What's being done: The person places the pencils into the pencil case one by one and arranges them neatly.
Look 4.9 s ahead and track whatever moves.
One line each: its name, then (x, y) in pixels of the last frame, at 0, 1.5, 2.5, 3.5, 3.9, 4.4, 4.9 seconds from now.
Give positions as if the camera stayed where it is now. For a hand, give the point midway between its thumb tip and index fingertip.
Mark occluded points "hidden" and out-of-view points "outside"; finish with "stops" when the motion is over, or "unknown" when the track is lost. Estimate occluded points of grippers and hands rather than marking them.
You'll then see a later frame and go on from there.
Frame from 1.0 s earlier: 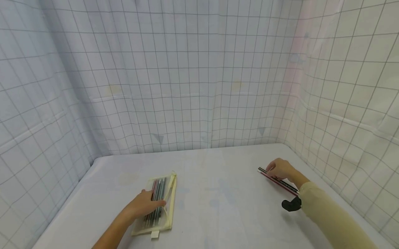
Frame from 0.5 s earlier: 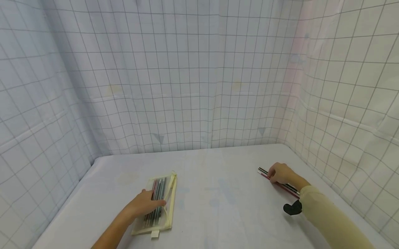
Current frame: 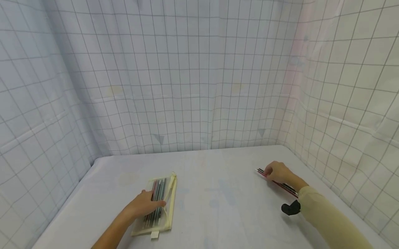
red pencil: (277, 183) (239, 186) (196, 196) (167, 202) stops
right hand: (259, 177) (225, 175) (183, 186) (161, 189) (160, 191) (169, 189) (181, 184)

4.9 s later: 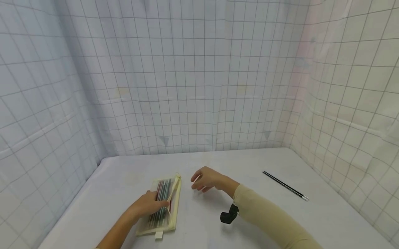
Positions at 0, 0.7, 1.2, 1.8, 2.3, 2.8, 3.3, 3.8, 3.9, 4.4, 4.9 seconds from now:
black pencil with light stripes: (284, 186) (284, 186) (284, 186) (284, 186) (284, 186) (284, 185) (282, 183) (269, 179) (265, 179) (253, 181) (240, 183)
right hand: (186, 184) (206, 178) (221, 174) (248, 170) (264, 175) (266, 179) (264, 177) (253, 173) (250, 172) (239, 171) (226, 172)

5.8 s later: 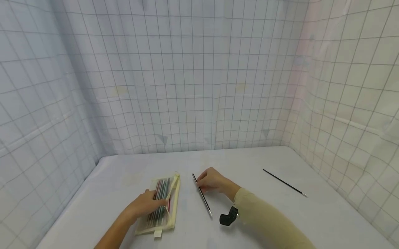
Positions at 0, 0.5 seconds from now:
black pencil with light stripes: (202, 195) (186, 199)
right hand: (191, 184) (174, 188)

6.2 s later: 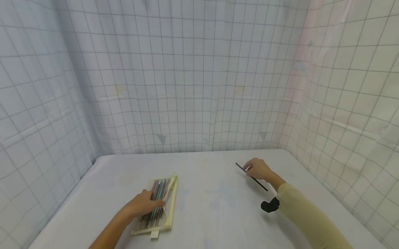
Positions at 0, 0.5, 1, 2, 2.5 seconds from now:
black pencil with white end: (253, 178) (232, 183) (205, 190) (174, 201) (169, 203)
right hand: (238, 172) (218, 174) (194, 181) (163, 189) (162, 190)

